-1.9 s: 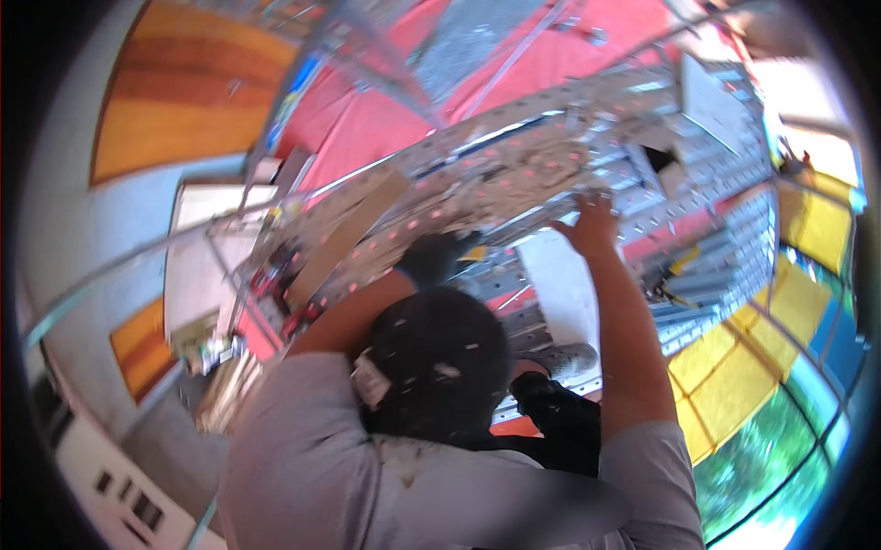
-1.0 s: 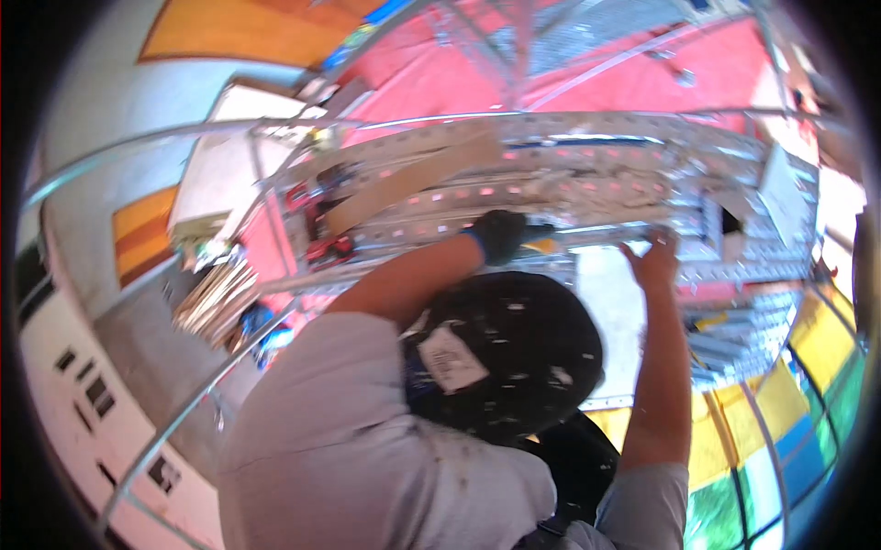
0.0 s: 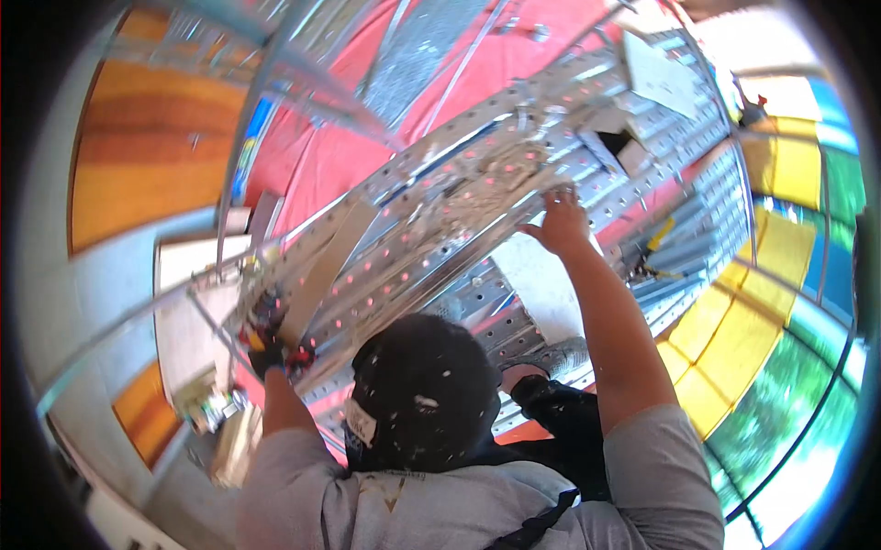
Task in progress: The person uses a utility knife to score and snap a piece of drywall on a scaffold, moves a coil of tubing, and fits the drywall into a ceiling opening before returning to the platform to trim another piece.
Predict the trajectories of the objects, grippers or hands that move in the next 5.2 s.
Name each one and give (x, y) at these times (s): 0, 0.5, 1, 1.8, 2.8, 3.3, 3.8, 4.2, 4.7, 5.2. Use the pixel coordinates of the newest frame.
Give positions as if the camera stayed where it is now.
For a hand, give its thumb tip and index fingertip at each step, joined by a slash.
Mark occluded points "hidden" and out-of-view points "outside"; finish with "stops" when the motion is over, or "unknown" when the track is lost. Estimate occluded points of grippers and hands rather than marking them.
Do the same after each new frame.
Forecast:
yellow utility knife: (253, 340) (252, 339) (231, 364) (743, 285) (685, 223) (678, 250) hidden hidden hidden hidden
red cordless drill: (275, 334) (275, 338) (261, 388) (725, 346) (701, 272) (689, 267) stops
long metal channel: (440, 278) (474, 241) (474, 241) (474, 241) (474, 241) (474, 241) (474, 241) (442, 258) (428, 265) (434, 268)
left hand: (278, 334)/(261, 349) (273, 334)/(274, 345) (262, 358)/(254, 359) (739, 335)/(732, 296) (688, 268)/(688, 236) (688, 268)/(687, 240) (376, 302)/(363, 285) (360, 317)/(348, 316) (362, 314)/(358, 304) (369, 319)/(359, 297)
right hand: (521, 227)/(549, 191) (533, 237)/(556, 212) (543, 293)/(563, 273) (707, 406)/(690, 334) (694, 277)/(692, 284) (685, 276)/(691, 286) (537, 262)/(551, 221) (520, 269)/(515, 227) (516, 262)/(513, 222) (499, 239)/(523, 204)

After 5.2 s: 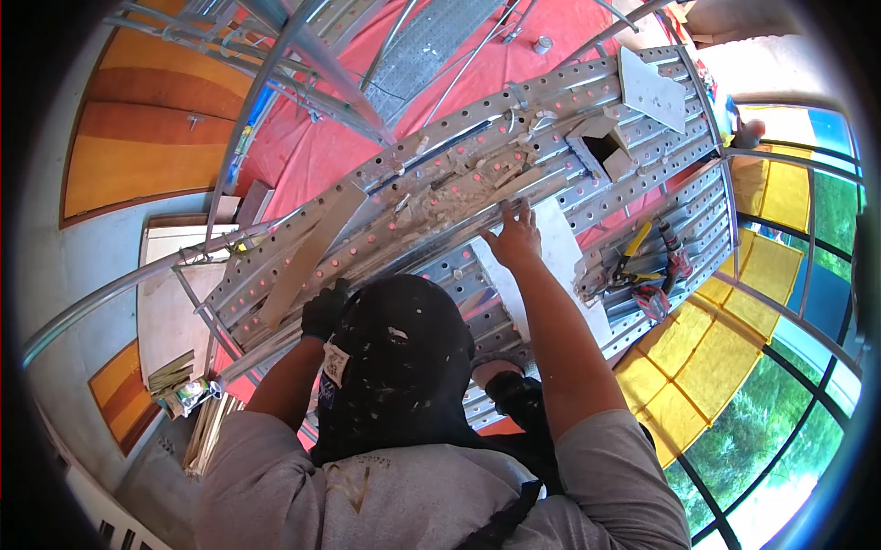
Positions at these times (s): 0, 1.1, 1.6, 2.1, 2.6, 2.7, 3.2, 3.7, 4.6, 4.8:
yellow utility knife: hidden hidden hidden hidden (440, 218) (462, 204) (525, 175) hidden hidden hidden
left hand: (350, 303)/(342, 282) (357, 304)/(345, 287) (352, 316)/(338, 298) (348, 311)/(336, 299) (460, 216)/(452, 208) (475, 210)/(473, 198) (515, 191)/(519, 168) (512, 202)/(513, 180) (522, 191)/(526, 173) (510, 197)/(515, 178)

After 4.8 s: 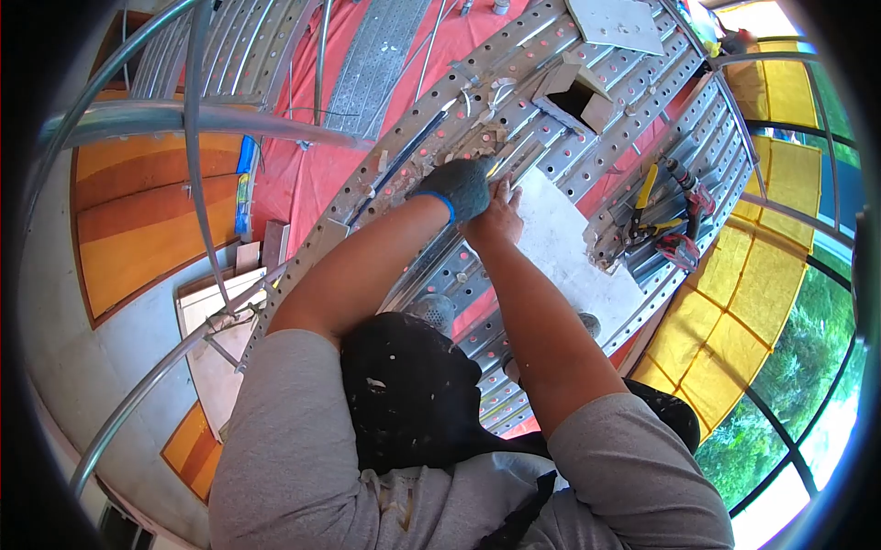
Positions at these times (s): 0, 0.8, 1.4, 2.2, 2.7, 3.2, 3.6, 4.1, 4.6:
yellow utility knife: hidden hidden (415, 253) (456, 208) (454, 192) (471, 189) (429, 238) stops
left hand: (484, 188)/(487, 165) (489, 175)/(495, 152) (408, 265)/(416, 241) (452, 227)/(455, 199) (446, 204)/(454, 175) (470, 202)/(475, 181) (420, 251)/(428, 229) (493, 177)/(499, 155) (423, 252)/(430, 227)

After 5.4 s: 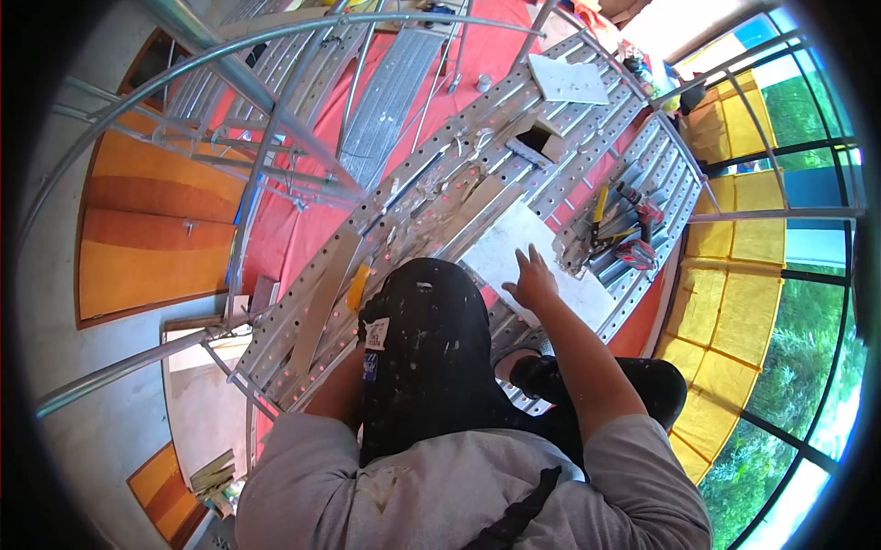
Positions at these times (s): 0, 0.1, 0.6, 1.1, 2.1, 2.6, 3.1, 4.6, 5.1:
long metal channel: (427, 250) (424, 247) (352, 334) (336, 380) (344, 403) (344, 403) (344, 403) (355, 345) (338, 368)
left hand: (400, 315)/(395, 302) (400, 314)/(397, 302) (356, 335)/(352, 333) (336, 358)/(322, 348) (389, 241)/(373, 215) (353, 301)/(335, 279) (318, 392)/(307, 391) (345, 371)/(336, 362) (300, 424)/(284, 408)
right hand: (505, 288)/(519, 250) (516, 309)/(533, 274) (544, 305)/(563, 280) (574, 310)/(590, 289) (686, 339)/(698, 323) (634, 324)/(640, 313) (639, 333)/(641, 332) (645, 337)/(647, 334) (652, 327)/(658, 335)

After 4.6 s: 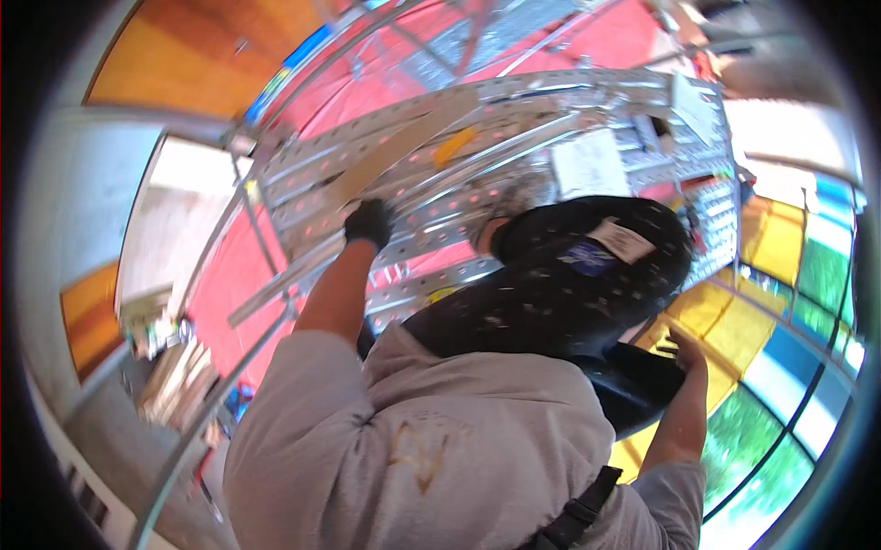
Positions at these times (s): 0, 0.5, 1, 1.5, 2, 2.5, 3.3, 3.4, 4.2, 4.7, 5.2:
large notched drywall piece: (592, 172) (592, 172) (592, 172) (592, 172) (592, 172) (596, 213) (620, 231) (632, 225) (742, 205) (732, 194) (742, 181)
long metal channel: (413, 201) (393, 211) (558, 138) stops
left hand: (387, 222)/(380, 209) (317, 255)/(303, 232) (356, 320)/(330, 320) (383, 309)/(358, 296) (529, 89)/(504, 58) (531, 172)/(531, 154) (532, 166)/(525, 148) (530, 162)/(523, 141) (783, 175)/(786, 148) (763, 184)/(776, 168) (776, 171)/(787, 148)
right hand: (672, 328)/(667, 329) (675, 325)/(669, 338) (667, 333)/(668, 347) (657, 343)/(668, 349) (628, 259)/(634, 269) (614, 214)/(631, 221) (634, 236)/(641, 232) (644, 236)/(652, 233) (724, 261)/(728, 265) (730, 256)/(744, 252) (761, 309)/(772, 305)

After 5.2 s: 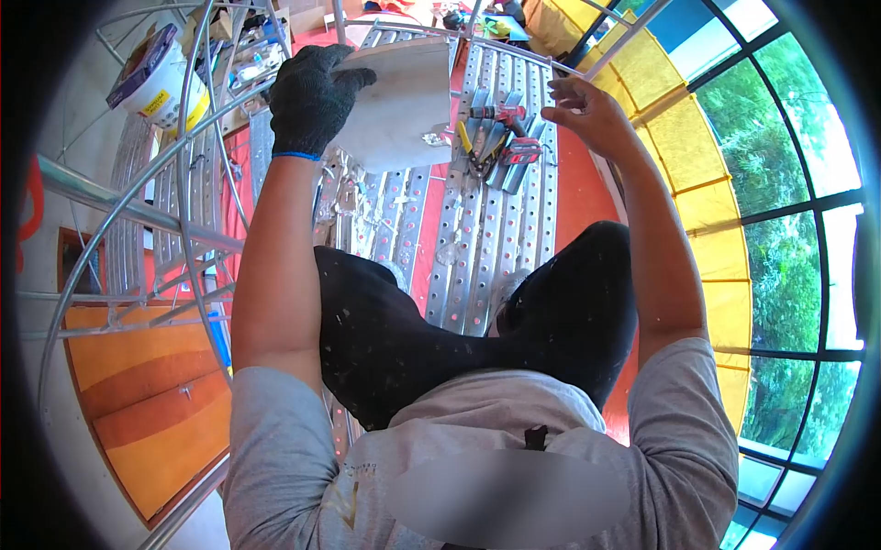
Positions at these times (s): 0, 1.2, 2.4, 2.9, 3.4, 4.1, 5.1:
large notched drywall piece: (390, 107) (523, 145) (545, 119) (531, 104) (517, 108) (529, 152) (400, 166)
small open cardboard box: (382, 127) (382, 127) (382, 127) (382, 127) (405, 130) (395, 133) hidden
left hand: (368, 74)/(345, 51) (339, 85)/(330, 99) (369, 127)/(347, 124) (367, 130)/(359, 134) (397, 146)/(383, 150) (269, 215)/(253, 216) (302, 257)/(296, 257)
right hand: (543, 113)/(554, 85) (574, 92)/(555, 102) (618, 94)/(578, 119) (621, 89)/(577, 110) (606, 83)/(567, 109) (616, 91)/(582, 119) (378, 120)/(406, 117)

